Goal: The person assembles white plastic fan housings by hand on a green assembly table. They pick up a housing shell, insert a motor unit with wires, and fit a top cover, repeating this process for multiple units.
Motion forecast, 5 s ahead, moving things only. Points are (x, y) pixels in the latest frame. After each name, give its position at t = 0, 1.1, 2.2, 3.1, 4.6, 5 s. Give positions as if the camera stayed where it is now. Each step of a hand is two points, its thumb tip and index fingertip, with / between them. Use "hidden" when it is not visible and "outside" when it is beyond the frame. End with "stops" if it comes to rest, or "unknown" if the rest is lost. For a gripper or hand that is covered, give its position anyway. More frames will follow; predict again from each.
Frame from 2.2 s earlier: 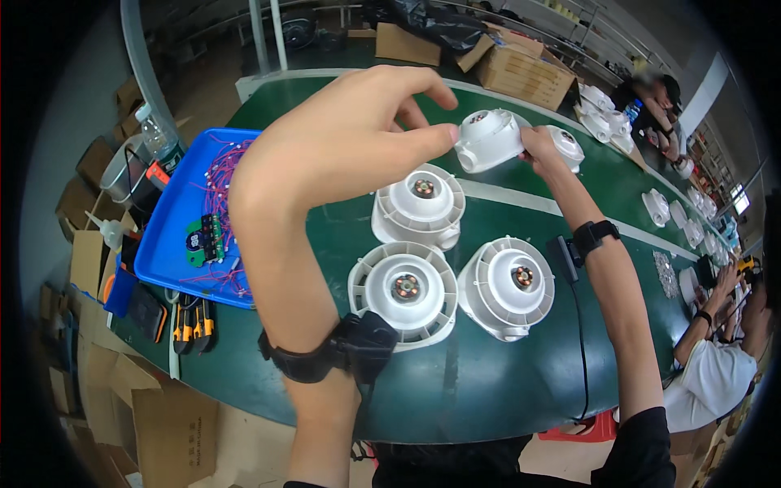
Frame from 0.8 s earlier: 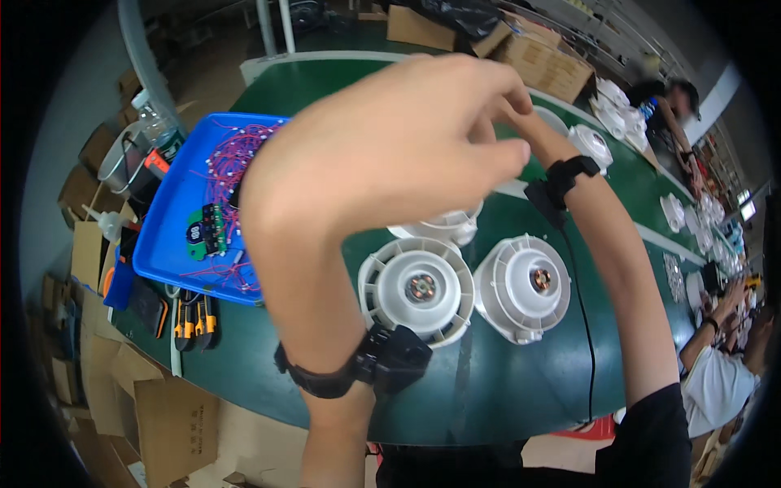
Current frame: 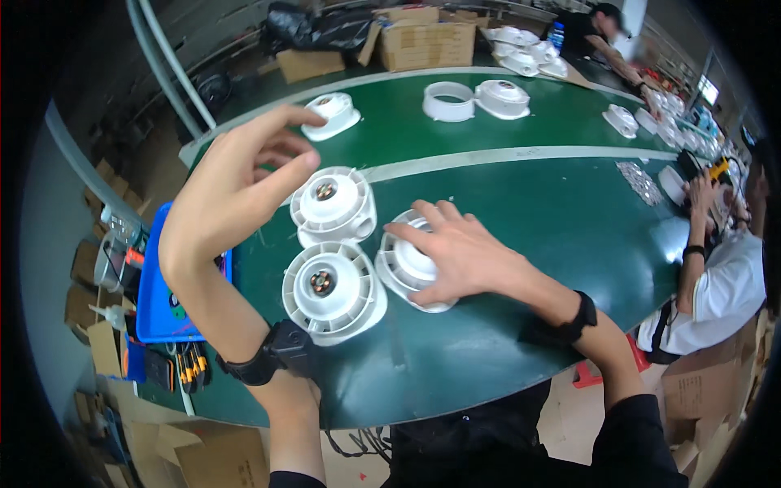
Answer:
white fan housing with motor: (416, 260) (410, 78) (492, 106) (479, 74) (492, 71) (507, 75)
left hand: (311, 159)/(316, 127) (393, 186)/outside (476, 171)/(340, 4) (306, 43)/(301, 39) (318, 80)/(307, 49) (304, 83)/(300, 56)
right hand: (421, 295)/(396, 228) (451, 180)/outside (468, 211)/(456, 9) (488, 153)/(491, 3) (462, 136)/outside (464, 148)/outside

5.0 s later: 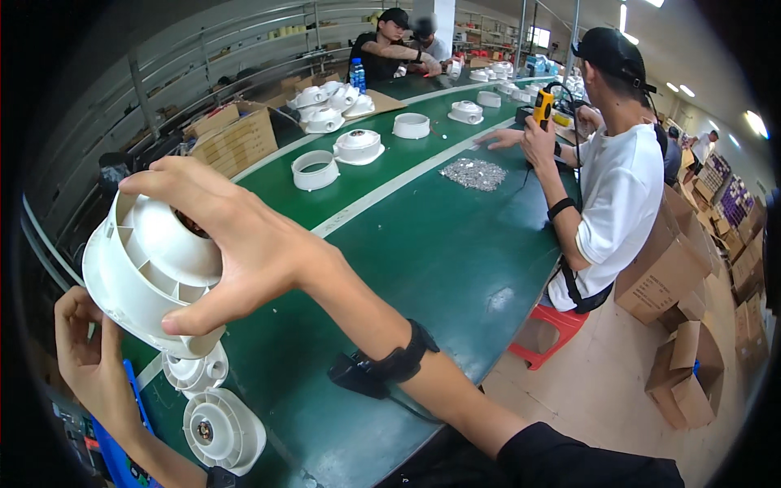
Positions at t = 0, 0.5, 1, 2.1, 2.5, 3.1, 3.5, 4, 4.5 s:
white fan housing with motor: (156, 271) (158, 265) (157, 282) (138, 279) (137, 271) (168, 261) (160, 267) (114, 291) (125, 278)
left hand: (101, 303)/(89, 287) (61, 329)/(62, 302) (90, 301)/(63, 259) (86, 335)/(69, 301) (80, 349)/(56, 296) (229, 358)/(72, 234) (209, 360)/(58, 242) (82, 352)/(97, 286) (146, 367)/(93, 268)
right hand: (182, 327)/(138, 188) (184, 325)/(140, 187) (184, 333)/(141, 183) (176, 337)/(133, 179) (169, 330)/(134, 172) (148, 206)/(147, 208) (148, 180)/(134, 220) (141, 363)/(143, 188) (120, 307)/(145, 159)

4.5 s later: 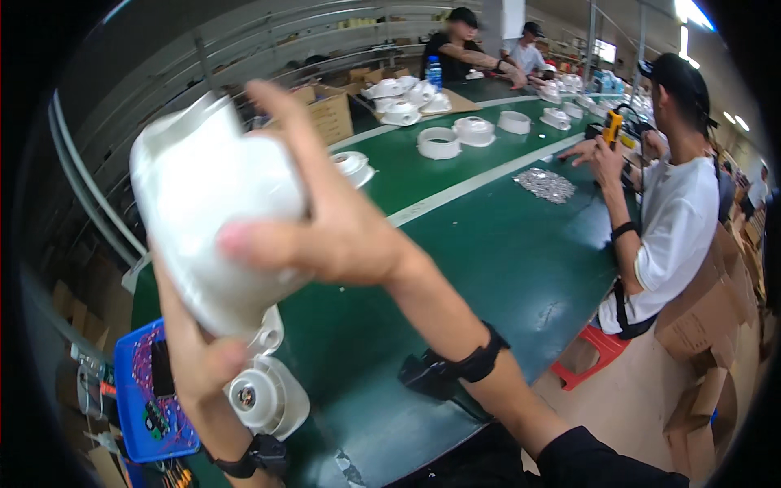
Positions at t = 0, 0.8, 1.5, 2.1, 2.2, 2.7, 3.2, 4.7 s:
white fan housing with motor: (220, 213) (359, 196) (300, 205) stops
white fan housing with motor: (267, 398) (267, 398) (267, 398) (267, 398) (268, 408) (241, 255) (271, 204) (266, 228)
left hand: (232, 313)/(171, 201) (241, 424)/(211, 306) (168, 347)/(144, 278) (160, 339)/(141, 276) (162, 347)/(143, 278) (169, 348)/(151, 275) (147, 248)/(172, 141) (225, 177)/(225, 149)
right hand: (233, 232)/(267, 97) (302, 216)/(320, 167) (249, 234)/(256, 195) (298, 431)/(226, 399) (304, 434)/(231, 405) (269, 307)/(239, 183) (330, 327)/(248, 93) (331, 338)/(248, 136)

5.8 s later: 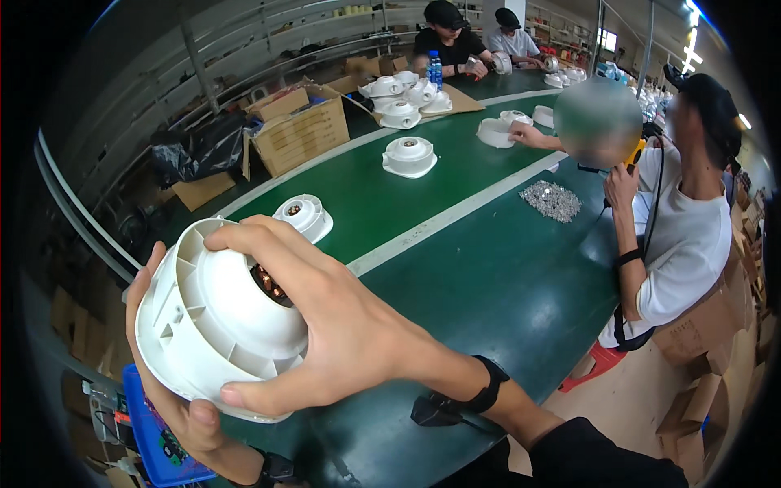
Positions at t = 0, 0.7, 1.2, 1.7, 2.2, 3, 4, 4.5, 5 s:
white fan housing with motor: (226, 320) (246, 291) (280, 247) (292, 231) (281, 265) (288, 281) (299, 310) (306, 305) (309, 306)
left hand: (208, 409)/(142, 269) (250, 359)/(159, 247) (316, 339)/(199, 233) (267, 345)/(151, 242) (233, 303)/(205, 263) (212, 303)/(172, 269) (230, 342)/(202, 256) (236, 343)/(212, 254) (236, 342)/(216, 256)

